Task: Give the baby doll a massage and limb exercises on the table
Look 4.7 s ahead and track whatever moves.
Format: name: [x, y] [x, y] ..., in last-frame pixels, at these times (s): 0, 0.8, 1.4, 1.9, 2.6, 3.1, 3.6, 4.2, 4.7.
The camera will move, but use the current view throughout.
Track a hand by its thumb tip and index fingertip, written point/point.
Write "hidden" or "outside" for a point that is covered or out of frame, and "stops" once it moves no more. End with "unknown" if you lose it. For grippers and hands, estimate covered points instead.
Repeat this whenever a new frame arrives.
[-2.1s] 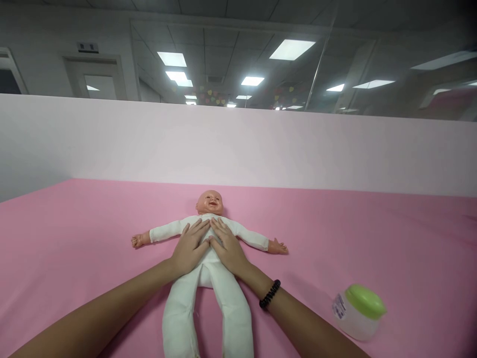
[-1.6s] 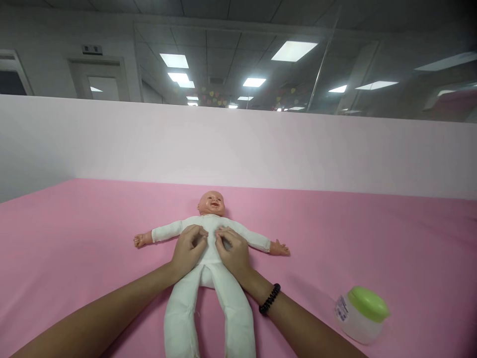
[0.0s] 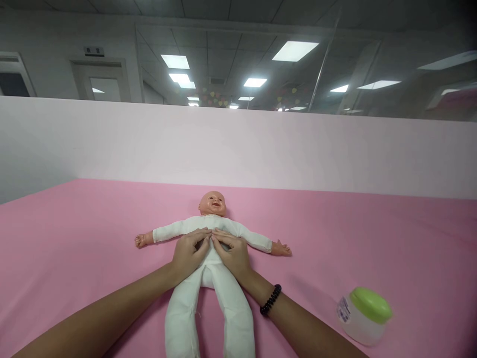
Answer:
left hand: [208, 237]/[215, 233] [210, 239]/[211, 223] [206, 206]/[206, 208] [214, 198]/[210, 192] [212, 197]/[209, 191] [209, 195]/[206, 191] [213, 205]/[205, 192] [207, 196]/[206, 194] [209, 198]/[206, 194]
right hand: [214, 238]/[207, 235] [212, 238]/[209, 222] [226, 210]/[221, 210] [217, 198]/[219, 195] [217, 198]/[219, 194] [217, 197]/[219, 194] [215, 203]/[221, 192] [220, 197]/[220, 194] [218, 199]/[219, 194]

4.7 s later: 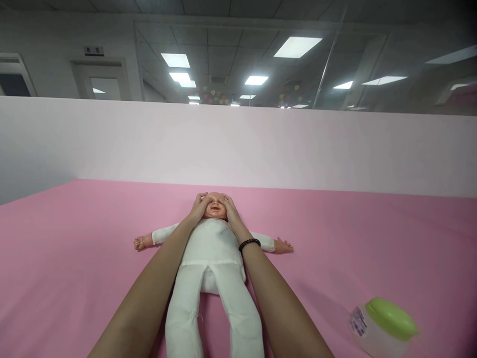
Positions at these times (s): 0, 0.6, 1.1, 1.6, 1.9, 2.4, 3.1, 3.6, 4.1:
left hand: [211, 198]/[208, 194] [211, 197]/[208, 194] [211, 198]/[208, 194] [212, 198]/[208, 194] [213, 203]/[208, 193] [211, 213]/[208, 193] stops
right hand: [220, 199]/[221, 194] [220, 199]/[221, 194] [220, 198]/[221, 194] [219, 199]/[221, 194] [218, 205]/[223, 193] [217, 211]/[224, 194] [216, 213]/[223, 193] stops

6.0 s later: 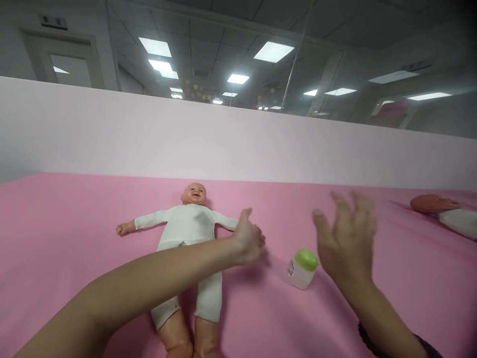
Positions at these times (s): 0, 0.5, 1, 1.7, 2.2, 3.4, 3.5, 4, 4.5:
left hand: [247, 209]/[266, 226] [252, 208]/[254, 194] [195, 211]/[201, 196] [184, 222]/[178, 208] [185, 223]/[178, 209] [180, 223]/[177, 211] [179, 226]/[185, 213] [179, 223]/[182, 212] [184, 225]/[183, 211]
right hand: [306, 214]/[314, 198] [244, 206]/[238, 188] [191, 198]/[188, 192] [202, 218]/[200, 212] [193, 224]/[202, 209] [194, 222]/[203, 209] [195, 222]/[197, 212] [195, 222]/[205, 211] [193, 222]/[200, 209]

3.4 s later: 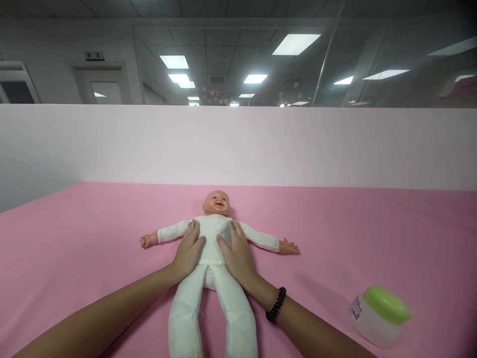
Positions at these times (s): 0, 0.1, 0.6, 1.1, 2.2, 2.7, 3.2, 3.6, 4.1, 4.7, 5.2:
left hand: [203, 236]/[200, 221] [203, 239]/[208, 225] [202, 236]/[205, 223] [207, 239]/[206, 222] [208, 235]/[210, 222] [163, 234]/[163, 229] [171, 218]/[170, 220] [195, 240]/[199, 230] [170, 217]/[168, 216] [170, 219]/[170, 219] [188, 235]/[191, 223]
right hand: [219, 235]/[227, 220] [220, 236]/[221, 224] [219, 236]/[230, 222] [217, 236]/[224, 220] [226, 235]/[220, 221] [279, 240]/[278, 234] [273, 222]/[301, 222] [239, 250]/[223, 241] [272, 226]/[284, 219] [276, 228]/[281, 224] [242, 241]/[243, 226]

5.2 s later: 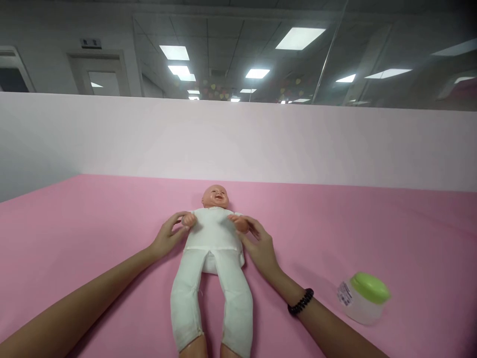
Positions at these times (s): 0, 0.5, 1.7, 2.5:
left hand: [187, 226]/[190, 215] [177, 214]/[174, 207] [174, 214]/[173, 211] [167, 210]/[164, 212]
right hand: [239, 232]/[240, 219] [253, 222]/[260, 214] [262, 220]/[266, 217] [273, 218]/[274, 219]

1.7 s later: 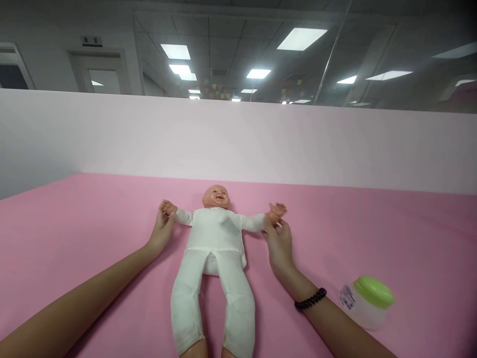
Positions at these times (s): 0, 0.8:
right hand: [264, 221]/[268, 217] [275, 219]/[276, 220]

